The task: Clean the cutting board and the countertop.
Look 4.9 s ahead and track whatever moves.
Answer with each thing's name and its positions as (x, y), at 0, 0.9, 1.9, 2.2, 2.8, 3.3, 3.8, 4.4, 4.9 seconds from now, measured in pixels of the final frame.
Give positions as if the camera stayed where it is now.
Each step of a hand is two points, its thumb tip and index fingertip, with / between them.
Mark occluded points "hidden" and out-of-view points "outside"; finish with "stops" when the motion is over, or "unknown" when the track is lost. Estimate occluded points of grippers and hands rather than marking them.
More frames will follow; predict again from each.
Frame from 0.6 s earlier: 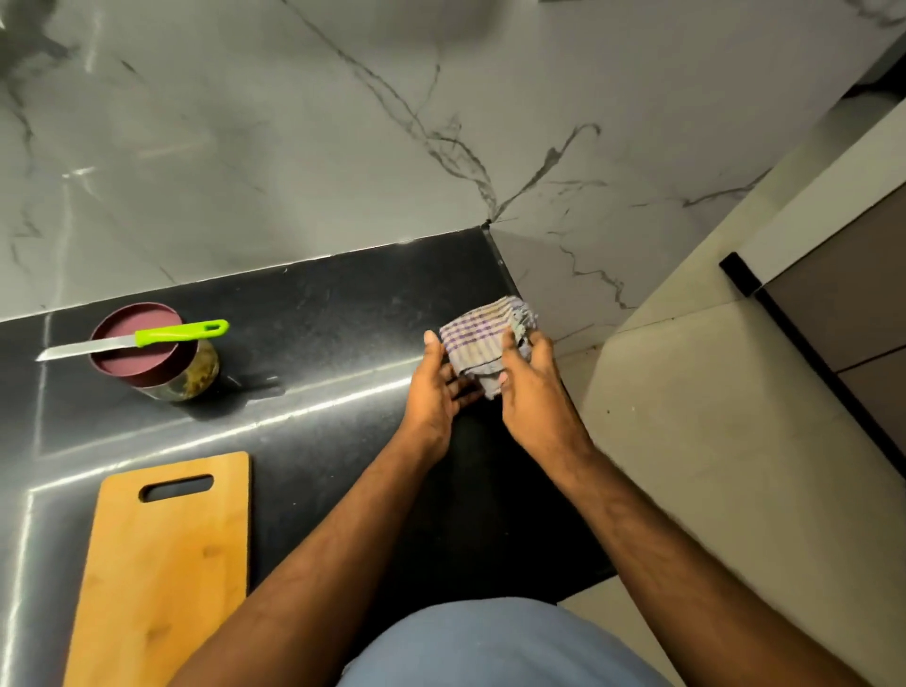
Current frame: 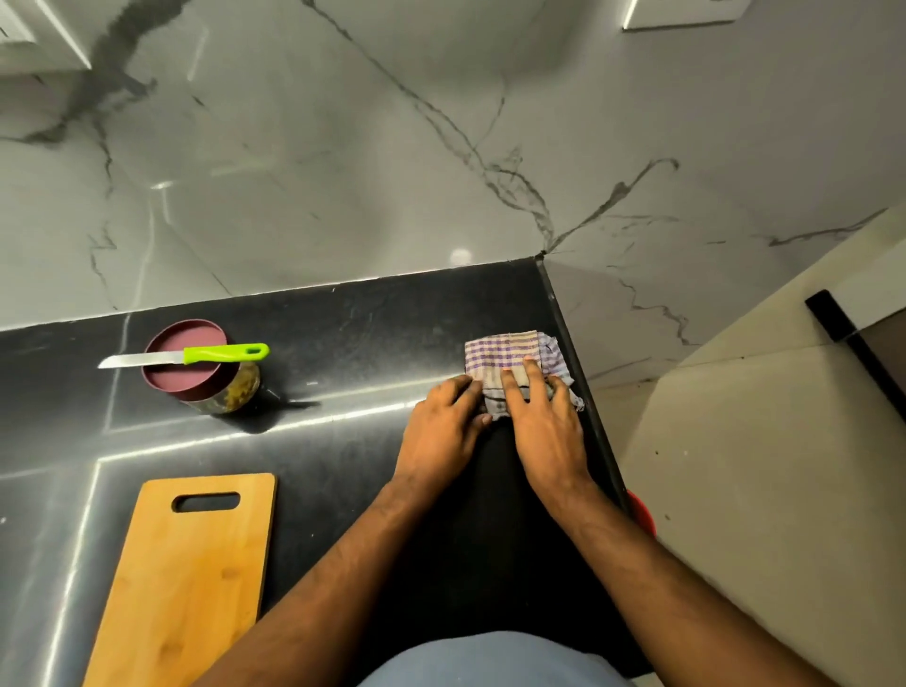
checkered folded cloth: (518, 370) (496, 292) stops
wooden cutting board: (184, 588) (184, 588) (236, 564) (318, 532) (491, 535) (482, 531) (484, 539) stops
jar with maroon lid: (202, 368) (202, 368) (202, 368) (202, 368) (202, 368) (202, 368) (202, 368) (198, 369) (364, 396)
green-handled knife: (185, 356) (185, 356) (185, 356) (185, 356) (185, 356) (185, 356) (185, 356) (182, 356) (354, 385)
left hand: (486, 415)/(478, 379) (394, 441)/(365, 399) (302, 589)/(215, 516) (369, 592)/(321, 482) (521, 615)/(509, 489) (518, 613)/(490, 483) (366, 501)/(319, 452) (201, 445)/(173, 384) (334, 479)/(330, 409)
right hand: (522, 420)/(514, 370) (406, 437)/(402, 398) (325, 492)/(289, 476) (424, 516)/(399, 478) (534, 539)/(545, 488) (523, 527)/(528, 475) (387, 487)/(398, 434) (259, 410)/(249, 369) (415, 438)/(405, 392)

